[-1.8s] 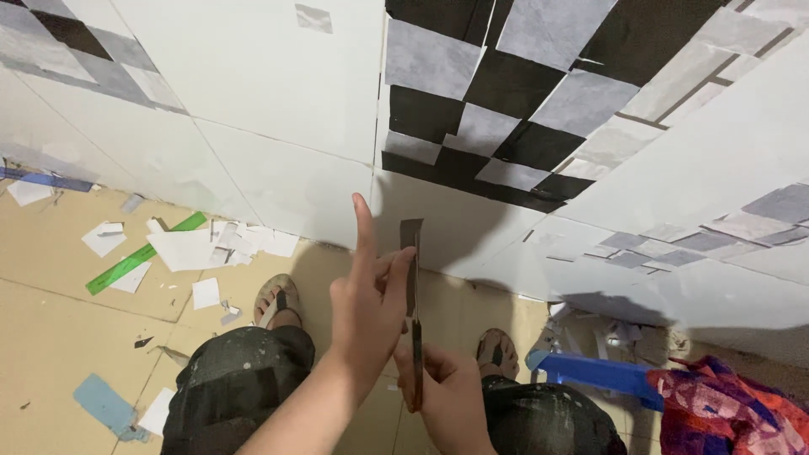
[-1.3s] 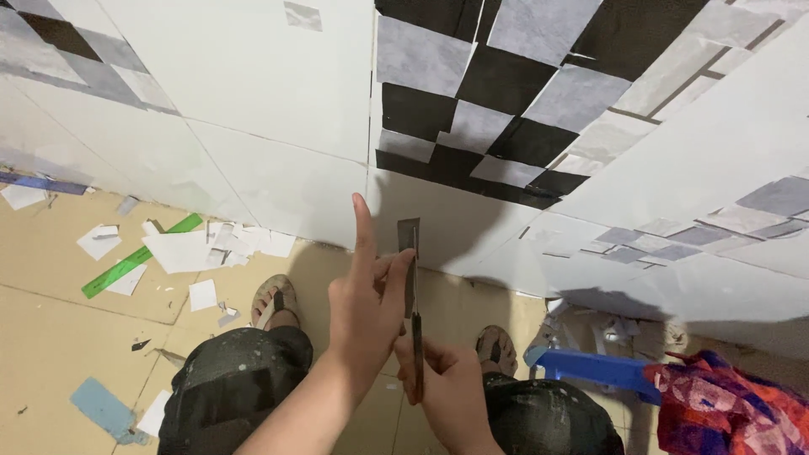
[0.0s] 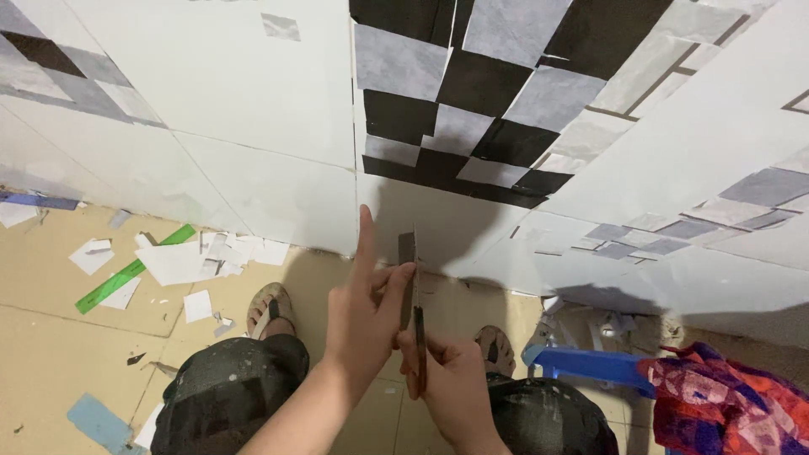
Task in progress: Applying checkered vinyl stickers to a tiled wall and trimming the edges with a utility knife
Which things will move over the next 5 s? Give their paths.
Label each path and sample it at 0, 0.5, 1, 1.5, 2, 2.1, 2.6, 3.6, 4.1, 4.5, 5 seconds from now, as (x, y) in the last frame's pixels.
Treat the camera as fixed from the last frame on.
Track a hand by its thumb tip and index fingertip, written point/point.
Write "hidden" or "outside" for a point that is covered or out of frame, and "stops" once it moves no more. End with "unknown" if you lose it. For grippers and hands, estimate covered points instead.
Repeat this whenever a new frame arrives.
orange-handled scissors: (418, 311) (450, 313) (496, 318) (468, 339) (455, 346) (464, 345) (513, 335) (741, 450) hidden hidden hidden
black vinyl strip: (407, 260) (412, 272) (403, 278) (402, 242) (407, 243) (406, 243) (412, 247) (406, 243) (429, 260) (477, 339) (477, 349)
thin black vinyl sliver: hidden (430, 265) (479, 257) (440, 286) hidden hidden hidden (437, 267) (452, 286) (446, 330) (437, 400)
left hand: (406, 272)/(362, 210) (408, 275)/(378, 213) (396, 265)/(384, 215) (432, 302)/(447, 292) (406, 279)/(443, 275) (410, 277)/(438, 281) (442, 308)/(442, 248) (429, 291)/(420, 284) (448, 309)/(446, 284) (454, 390)/(471, 381) (446, 392)/(465, 395)
right hand: (399, 327)/(414, 383) (431, 346)/(449, 389) (532, 363)/(473, 393) (523, 382)/(469, 392) (503, 383)/(437, 438) (518, 387)/(461, 409) (567, 372)/(517, 410) outside unknown

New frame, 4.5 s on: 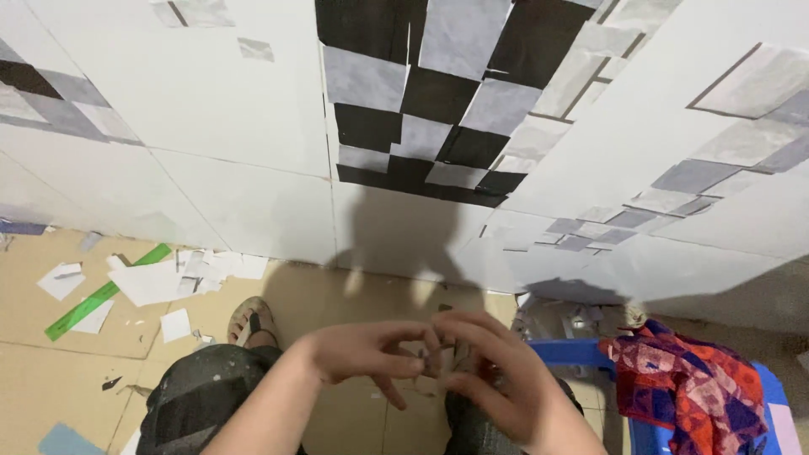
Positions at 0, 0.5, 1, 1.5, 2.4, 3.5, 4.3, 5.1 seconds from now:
black vinyl strip: (442, 324) (443, 332) (417, 218) (475, 189) hidden hidden hidden hidden
thin black vinyl sliver: (415, 317) (408, 378) (463, 278) (505, 203) (491, 191) (494, 173) (492, 169) (494, 166)
left hand: (424, 369)/(440, 363) (416, 371)/(435, 375) (470, 290)/(465, 260) (492, 220)/(502, 221) (480, 215)/(492, 221) (479, 199)/(486, 216) (478, 196)/(483, 215) (478, 187)/(484, 211)
right hand: (453, 373)/(436, 332) (441, 357)/(428, 357) (543, 258)/(524, 263) (522, 185)/(512, 179) (506, 166)/(502, 158) (518, 143)/(552, 151) (519, 141)/(545, 156) (522, 146)/(543, 163)

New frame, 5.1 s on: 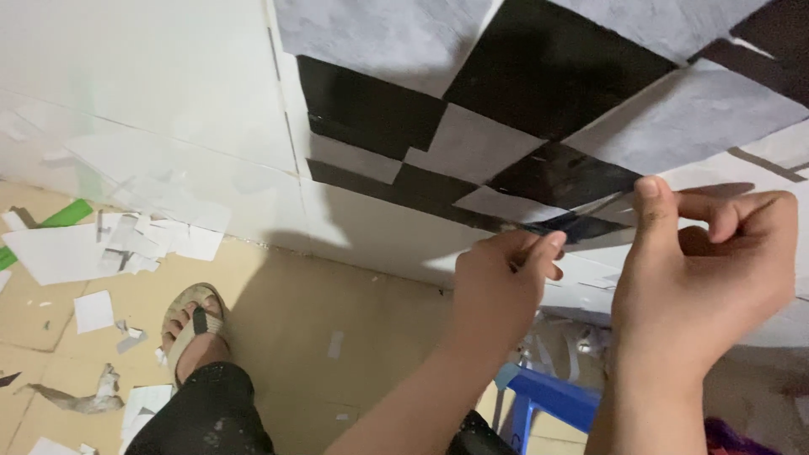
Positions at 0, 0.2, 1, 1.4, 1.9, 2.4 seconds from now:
thin black vinyl sliver: (592, 209) (595, 207) (596, 208) (571, 215) stops
left hand: (552, 237)/(552, 277) (552, 232)/(558, 269) (552, 224)/(560, 250) (553, 222)/(557, 239) stops
right hand: (656, 183)/(711, 238) (656, 182)/(709, 239) (652, 184)/(697, 243) (597, 210)/(646, 254) (598, 208)/(644, 246) (601, 203)/(649, 257)

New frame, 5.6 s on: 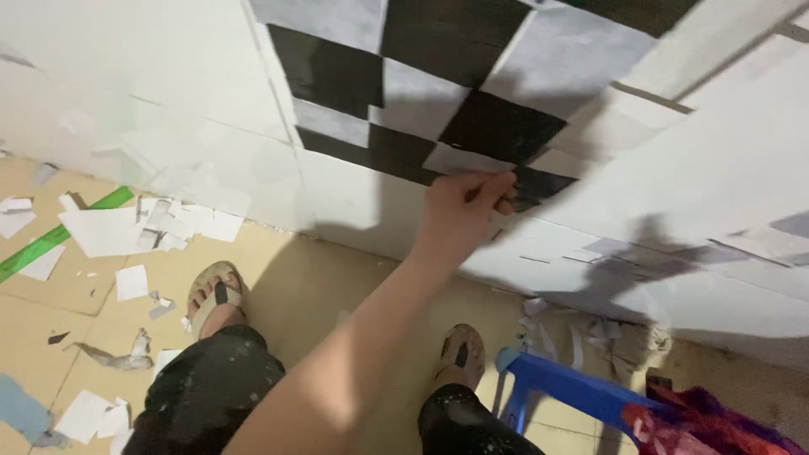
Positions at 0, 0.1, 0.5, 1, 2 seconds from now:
metal utility knife: hidden (738, 345) (583, 218) (590, 205) (599, 207)
left hand: (506, 181)/(517, 189) (507, 182)/(521, 186) (513, 184)/(525, 201) (512, 187)/(523, 208) (519, 188)/(531, 214)

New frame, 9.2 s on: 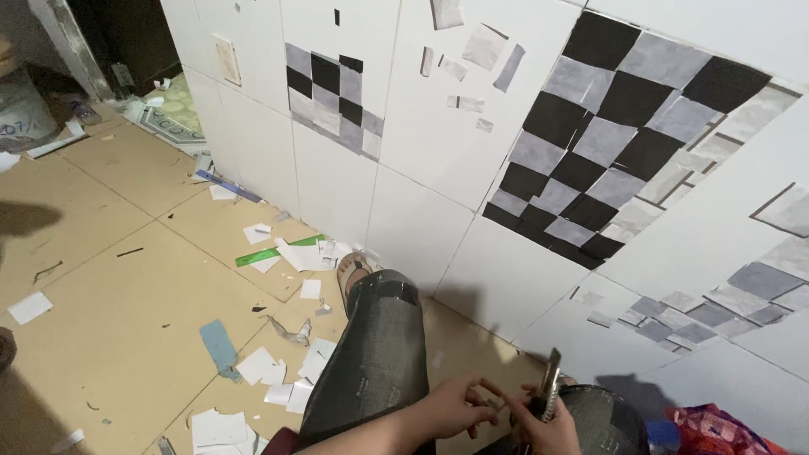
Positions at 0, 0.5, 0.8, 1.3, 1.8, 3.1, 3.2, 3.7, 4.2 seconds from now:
black vinyl strip: hidden (497, 382) (506, 389) (503, 403) (490, 374) (496, 388) (495, 392) (497, 395) (488, 399)
left hand: (496, 413)/(502, 401) (494, 396)/(498, 350) (501, 407)/(506, 344) (512, 416)/(499, 362) (510, 387)/(505, 363) (505, 393)/(502, 379) (503, 400)/(502, 411) (506, 402)/(503, 382) (502, 396)/(501, 402)
right hand: (512, 396)/(521, 392) (527, 385)/(517, 382) (533, 384)/(522, 376) (522, 392)/(529, 382) (517, 394)/(518, 382) (510, 396)/(508, 381) (510, 392)/(507, 381) (522, 389)/(524, 378) (521, 391)/(523, 378)

